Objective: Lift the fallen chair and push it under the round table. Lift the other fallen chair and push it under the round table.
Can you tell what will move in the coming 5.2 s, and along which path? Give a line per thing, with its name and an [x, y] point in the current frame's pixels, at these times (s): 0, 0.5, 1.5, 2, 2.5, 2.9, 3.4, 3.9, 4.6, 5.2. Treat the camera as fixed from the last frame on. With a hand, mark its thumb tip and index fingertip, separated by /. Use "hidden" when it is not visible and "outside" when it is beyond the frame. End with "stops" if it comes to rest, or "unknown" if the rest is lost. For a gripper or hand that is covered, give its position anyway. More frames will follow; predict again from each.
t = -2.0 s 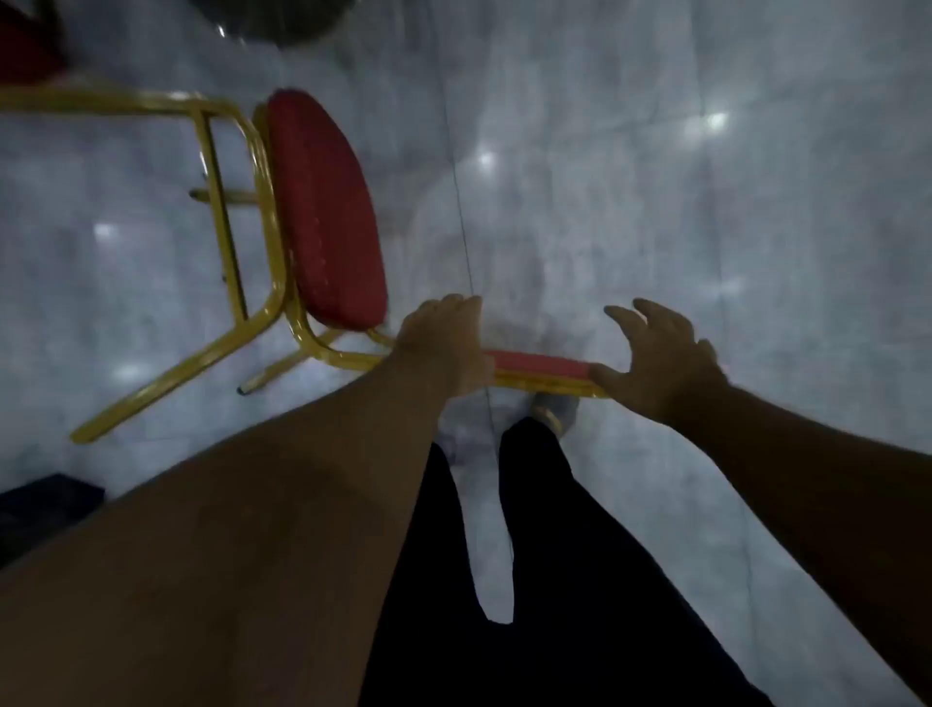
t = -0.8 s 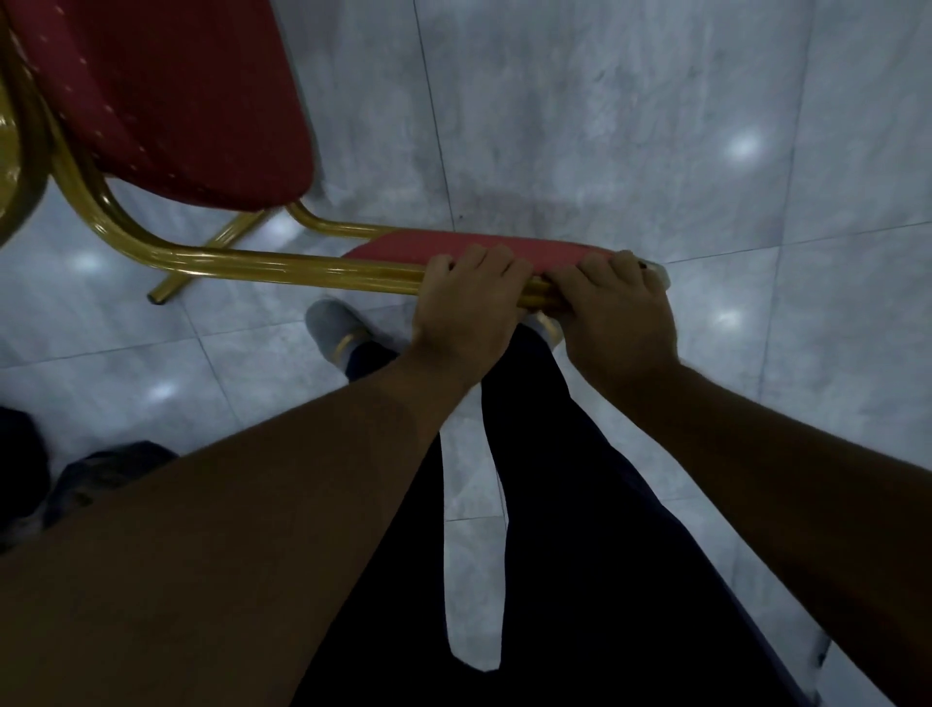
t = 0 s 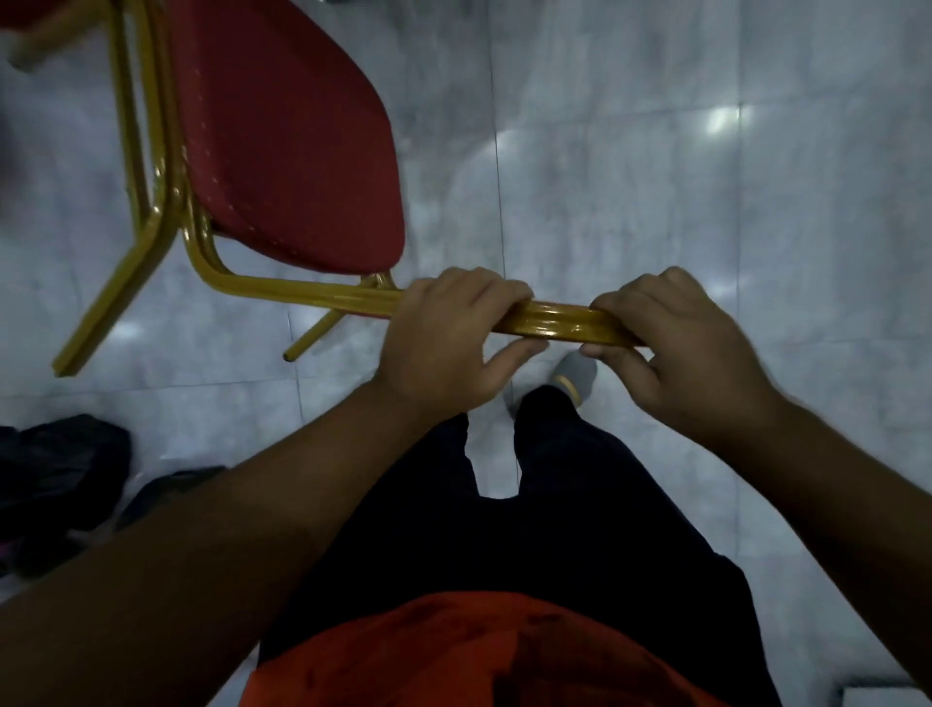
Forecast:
red padded chair with gold frame: [299, 211] [79, 292] outside outside outside outside outside outside outside [282, 5]
left hand: [542, 334]/[523, 300] [219, 441]/[216, 393] outside outside outside outside outside outside outside outside
right hand: [587, 339]/[593, 316] [232, 457]/[225, 408] outside outside outside outside outside outside outside outside

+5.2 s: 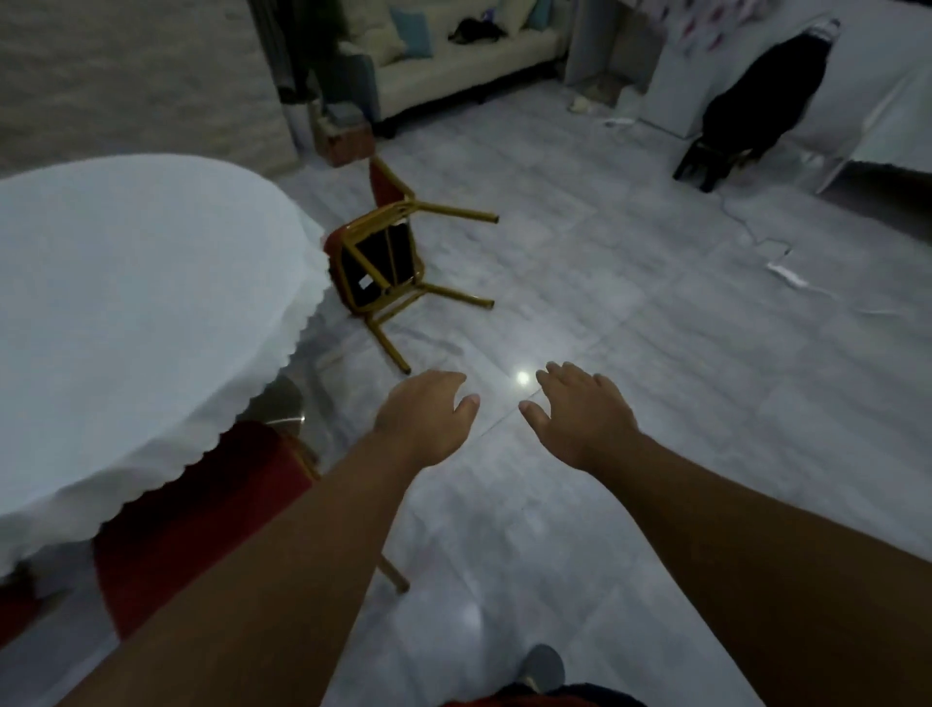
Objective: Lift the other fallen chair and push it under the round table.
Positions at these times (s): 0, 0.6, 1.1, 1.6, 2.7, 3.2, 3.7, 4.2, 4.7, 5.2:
red padded chair with gold frame: [379, 259] [379, 259] [379, 259] [379, 259] [379, 259] [379, 259] [379, 259] [402, 256] [396, 247] [401, 206]
left hand: [474, 394]/[458, 372] [556, 238]/[535, 237] [582, 159]/[563, 164] [555, 111]/[539, 119] [443, 81]/[431, 92] [396, 93]/[389, 106] [386, 149]/[378, 160] [384, 169]/[383, 180] [381, 156]/[380, 165] [393, 108]/[387, 111]
right hand: [523, 397]/[540, 365] [605, 244]/[616, 232] [614, 162]/[618, 157] [579, 106]/[579, 104] [454, 59]/[445, 61] [391, 77]/[377, 81] [380, 141]/[365, 146] [382, 165]/[376, 171] [380, 151]/[374, 157] [377, 88]/[373, 95]

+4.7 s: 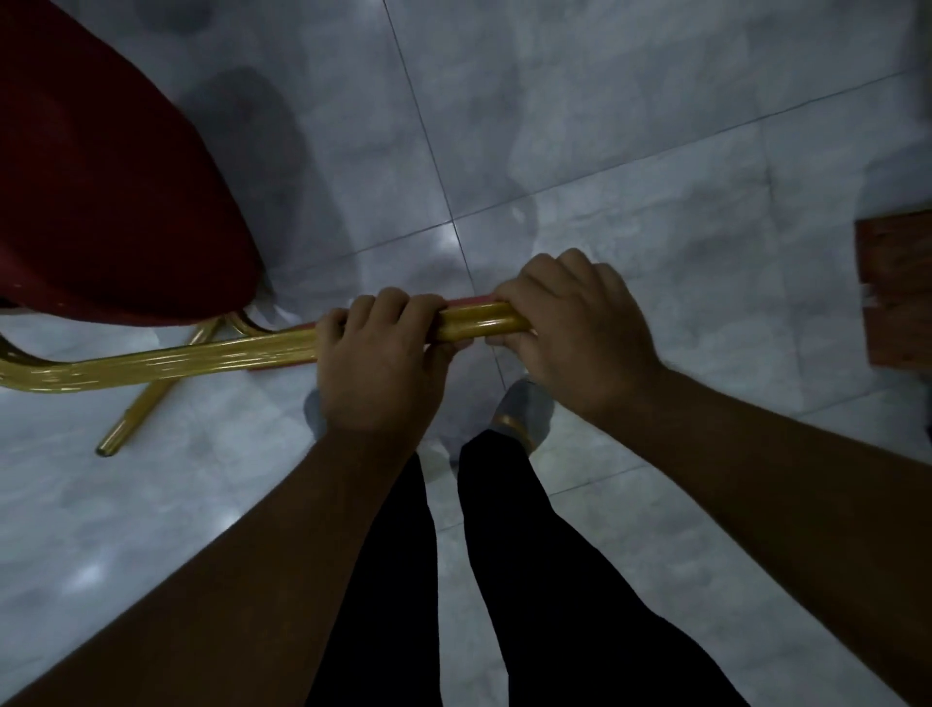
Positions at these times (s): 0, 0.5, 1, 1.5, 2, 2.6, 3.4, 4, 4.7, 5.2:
red padded chair with gold frame: [167, 262] outside outside outside outside outside outside outside outside hidden
left hand: [460, 334]/[435, 311] outside unknown
right hand: [488, 336]/[504, 302] [318, 689]/[370, 492] unknown

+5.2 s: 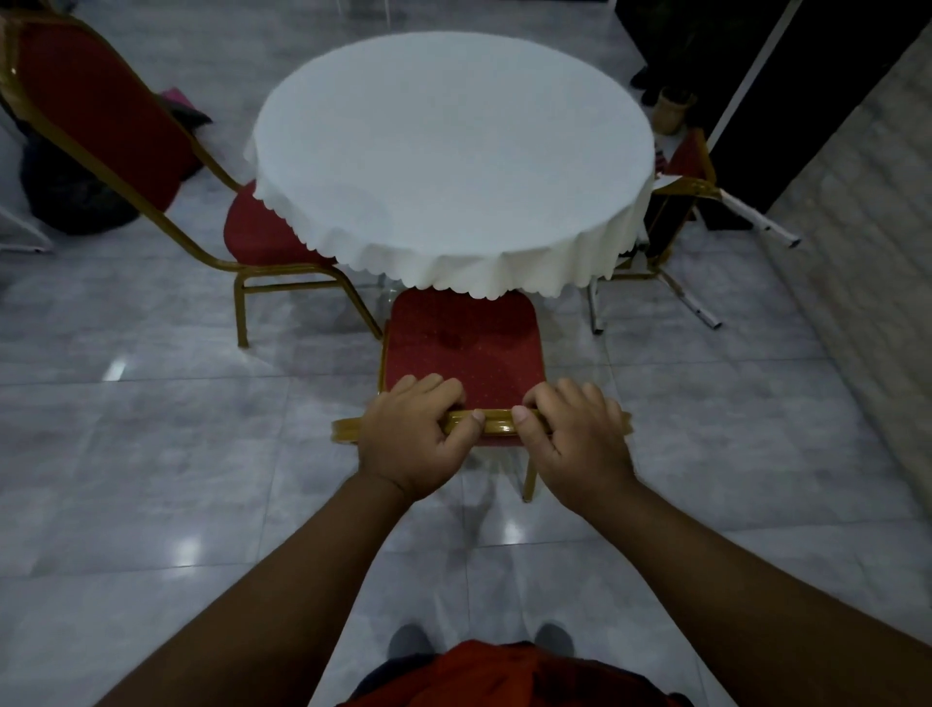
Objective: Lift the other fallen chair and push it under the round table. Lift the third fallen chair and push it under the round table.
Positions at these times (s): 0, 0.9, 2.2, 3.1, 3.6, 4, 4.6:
red padded chair with gold frame: [466, 372] [583, 327] stops
red and gold chair with white-wrapped legs: [673, 211] [673, 211] [673, 211] [673, 211] [673, 211] [673, 211] [665, 241]
left hand: [475, 410]/[454, 416] [894, 388]/[847, 366] outside [902, 88]/[869, 89] [797, 75]/[776, 87] [737, 112]/[724, 120] [702, 149]/[694, 153]
right hand: [520, 408]/[529, 417] outside outside [925, 91]/[908, 87] [822, 72]/[807, 68] [743, 101]/[724, 97] [700, 145]/[686, 147]

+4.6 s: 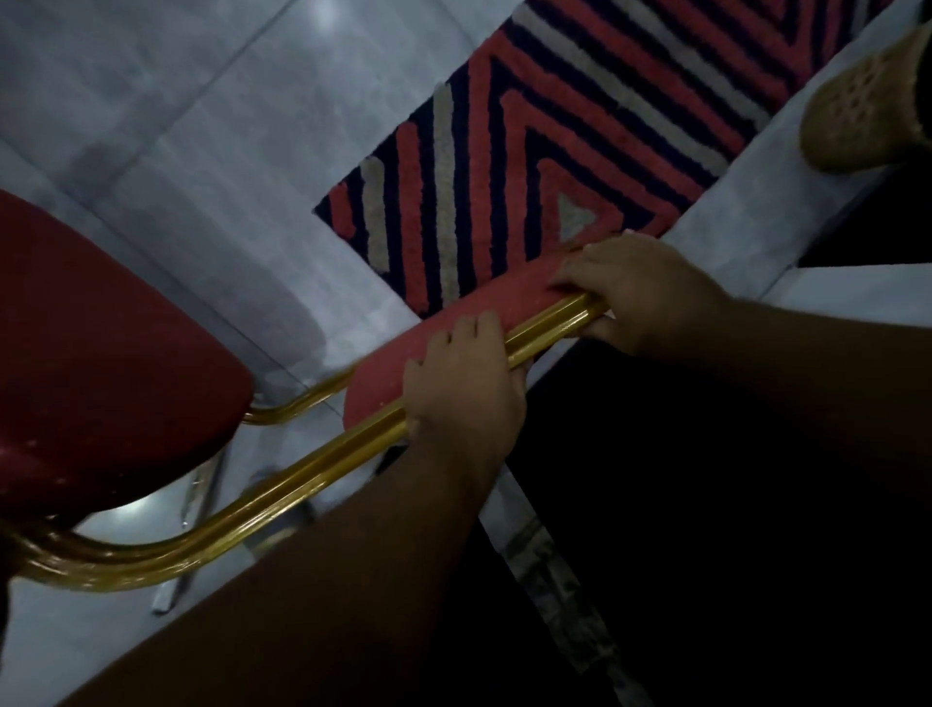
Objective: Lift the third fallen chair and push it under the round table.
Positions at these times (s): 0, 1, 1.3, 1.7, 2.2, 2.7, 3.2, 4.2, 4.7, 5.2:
red and gold chair with white-wrapped legs: [167, 430] outside hidden hidden hidden hidden hidden hidden hidden hidden
left hand: [522, 359]/[495, 339] outside unknown

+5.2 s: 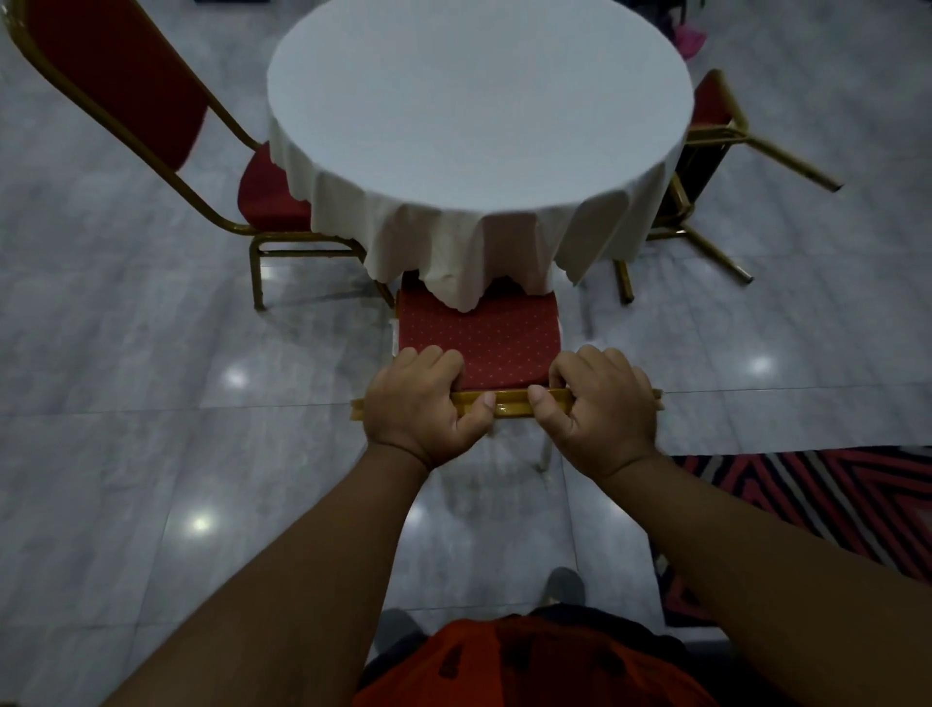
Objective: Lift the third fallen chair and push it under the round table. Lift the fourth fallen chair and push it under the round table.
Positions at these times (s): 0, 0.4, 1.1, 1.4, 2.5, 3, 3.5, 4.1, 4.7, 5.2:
red and gold chair with white-wrapped legs: [481, 357] [476, 355] [528, 331] [569, 341] hidden hidden hidden hidden hidden hidden
left hand: [486, 385]/[449, 390] [488, 387]/[451, 391] [573, 359]/[547, 366] [758, 339]/[723, 321] outside outside outside outside outside [771, 12]/[749, 25]
right hand: [535, 379]/[562, 391] [537, 382]/[563, 393] [595, 379]/[597, 385] [760, 371]/[763, 362] outside outside outside outside outside [767, 17]/[746, 19]

